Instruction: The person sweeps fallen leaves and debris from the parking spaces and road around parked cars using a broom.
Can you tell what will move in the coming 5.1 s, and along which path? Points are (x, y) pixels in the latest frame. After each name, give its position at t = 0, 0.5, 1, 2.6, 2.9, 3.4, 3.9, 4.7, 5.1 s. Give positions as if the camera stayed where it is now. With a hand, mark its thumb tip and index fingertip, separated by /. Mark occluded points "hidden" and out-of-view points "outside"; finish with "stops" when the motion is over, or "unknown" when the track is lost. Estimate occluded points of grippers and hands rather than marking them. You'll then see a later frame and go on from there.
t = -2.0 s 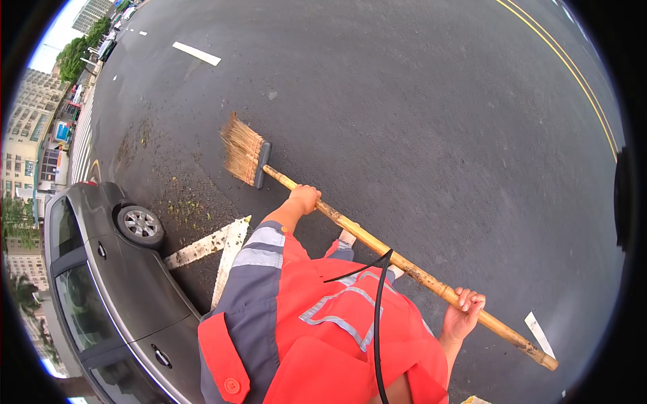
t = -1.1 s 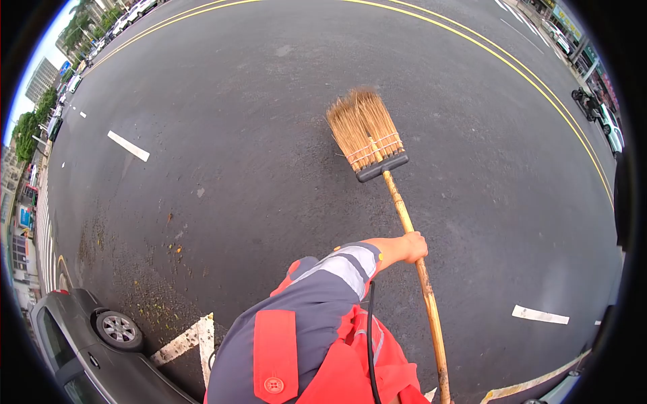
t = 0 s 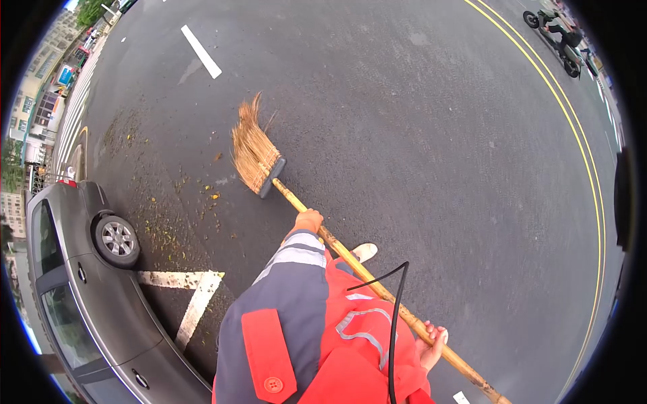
straw broom with bamboo handle: (326, 234) (266, 214) hidden hidden (187, 90) (163, 107) (179, 81) (165, 52) (145, 63)
left hand: (314, 231)/(318, 222) (285, 238)/(288, 233) unknown
right hand: (447, 334)/(442, 333) (413, 372)/(406, 368) unknown

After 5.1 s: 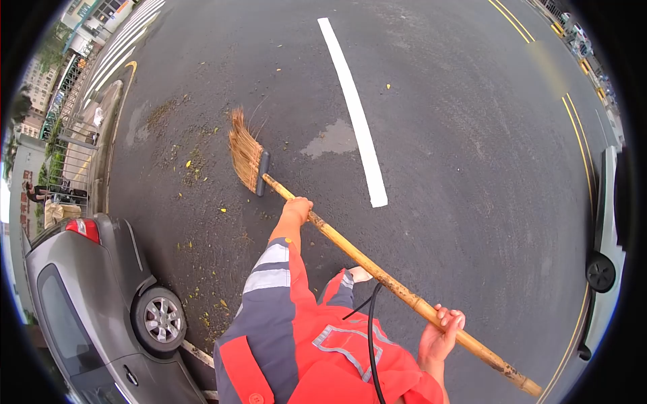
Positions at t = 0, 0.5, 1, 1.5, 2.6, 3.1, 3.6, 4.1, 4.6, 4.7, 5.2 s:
straw broom with bamboo handle: (337, 237) (329, 276) (326, 357) (338, 402) hidden hidden outside outside outside stops
fallen leaves and debris: (205, 278) (205, 278) (205, 278) (205, 278) (205, 278) (205, 278) outside (233, 338) stops
left hand: (306, 218)/(310, 211) (353, 300)/(355, 295) (367, 353)/(365, 347) (350, 396)/(345, 393) unknown
right hand: (466, 317)/(457, 319) (493, 362)/(488, 359) (517, 322)/(512, 321) (430, 341)/(424, 338) unknown

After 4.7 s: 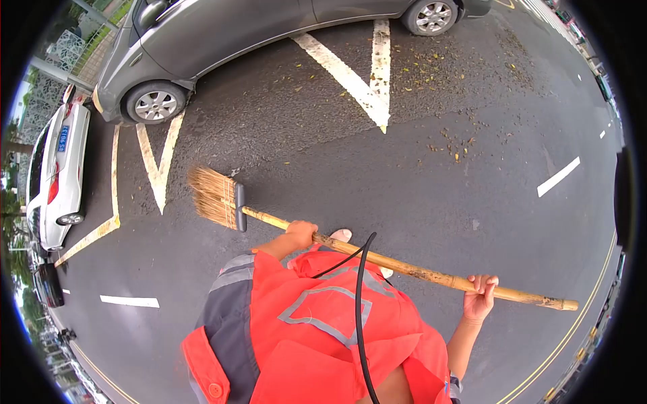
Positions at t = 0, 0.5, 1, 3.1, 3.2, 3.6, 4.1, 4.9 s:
straw broom with bamboo handle: (349, 249) (351, 248) (433, 263) hidden (411, 165) (386, 130) (422, 85) (471, 90)
left hand: (316, 243)/(311, 236) (362, 262)/(365, 260) (427, 282)/(431, 279) unknown
right hand: (496, 285)/(490, 286) (486, 390)/(478, 388) outside unknown

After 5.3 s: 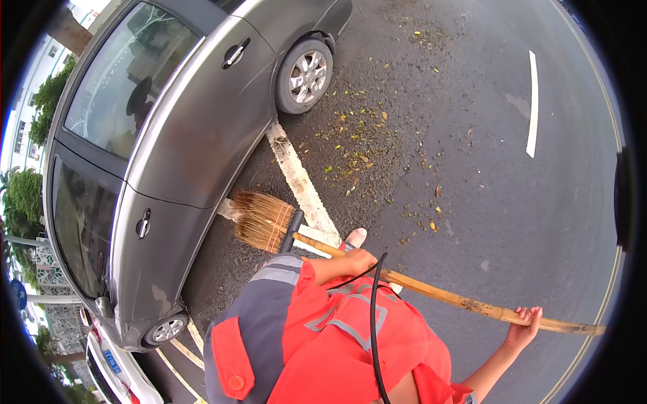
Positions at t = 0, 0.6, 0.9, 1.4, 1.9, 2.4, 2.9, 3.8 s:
straw broom with bamboo handle: (384, 274) (422, 174) (441, 161) (434, 126) (426, 81) (406, 118) (447, 117) (450, 124)
fallen leaves and debris: (359, 146) (359, 123) (374, 120) (381, 95) (359, 77) (370, 69) (362, 104) (370, 91)
left hand: (372, 267)/(373, 266) (417, 175)/(420, 176) (438, 177)/(441, 177) (420, 146)/(422, 146) (428, 102)/(430, 99) (402, 142)/(404, 138) (449, 135)/(449, 132) (442, 137)/(443, 136)
right hand: (541, 312)/(535, 314) (489, 353)/(484, 345) (531, 363)/(529, 357) (558, 227)/(552, 225) (587, 201)/(579, 197) (572, 169)/(562, 174) unknown

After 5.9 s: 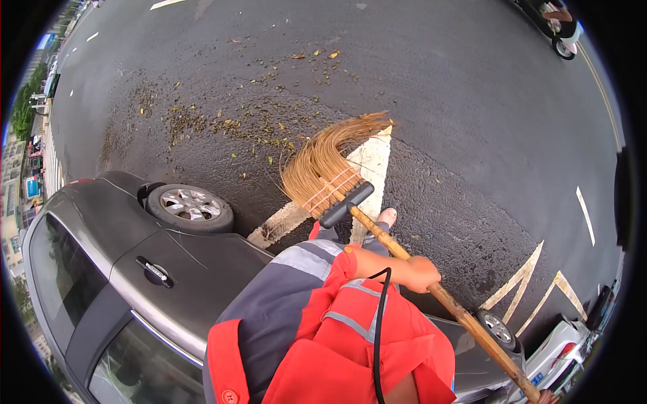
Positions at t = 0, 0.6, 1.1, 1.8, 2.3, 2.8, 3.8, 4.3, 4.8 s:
straw broom with bamboo handle: (399, 252) (328, 219) (346, 249) (313, 202) (336, 187) (358, 173) (259, 68) (255, 64) (251, 61)
fallen leaves and debris: (222, 123) (141, 158) (141, 158) (116, 166) (186, 120) stops
left hand: (414, 283)/(416, 276) (331, 225)/(334, 219) (371, 276)/(376, 268) (311, 205)/(312, 194) unknown

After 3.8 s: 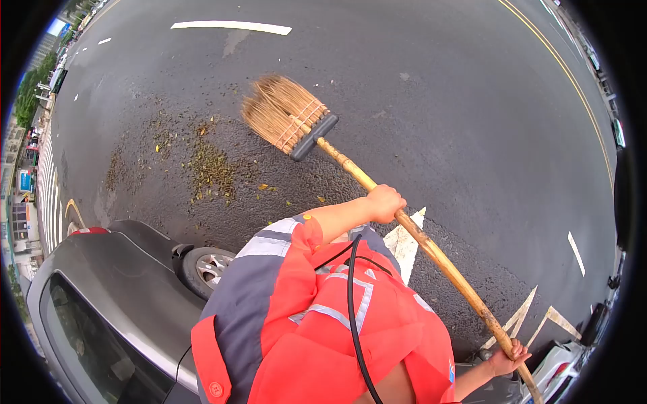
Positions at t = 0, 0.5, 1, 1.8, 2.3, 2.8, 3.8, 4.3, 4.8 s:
straw broom with bamboo handle: (389, 204) (379, 192) (368, 181) (271, 130) (428, 142) (454, 158) (226, 61) (243, 39) (274, 8)

